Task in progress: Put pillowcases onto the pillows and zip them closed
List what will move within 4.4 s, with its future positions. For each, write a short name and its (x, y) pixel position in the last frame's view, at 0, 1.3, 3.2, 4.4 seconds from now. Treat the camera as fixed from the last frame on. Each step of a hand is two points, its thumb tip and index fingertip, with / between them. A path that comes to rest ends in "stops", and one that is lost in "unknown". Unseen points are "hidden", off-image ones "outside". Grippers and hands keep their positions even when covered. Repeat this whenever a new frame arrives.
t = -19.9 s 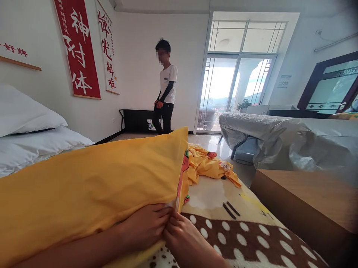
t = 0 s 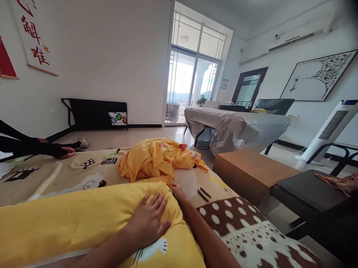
pillow in yellow pillowcase: (98, 227) (113, 218) (97, 214) (77, 243)
left hand: (173, 216)/(170, 198) (178, 224)/(179, 208) (172, 222)/(174, 206) (73, 242)/(105, 223)
right hand: (164, 181)/(163, 186) (168, 182)/(168, 184) (175, 182)/(175, 183) (178, 210)/(170, 196)

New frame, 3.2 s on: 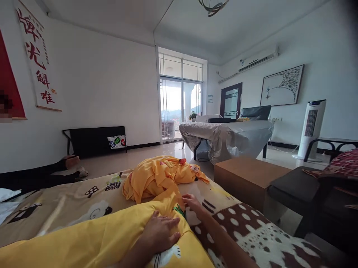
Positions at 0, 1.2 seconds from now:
pillow in yellow pillowcase: (109, 240) (99, 261)
left hand: (180, 236)/(181, 221) (102, 250)/(124, 236)
right hand: (179, 197)/(179, 198) (184, 222)/(175, 211)

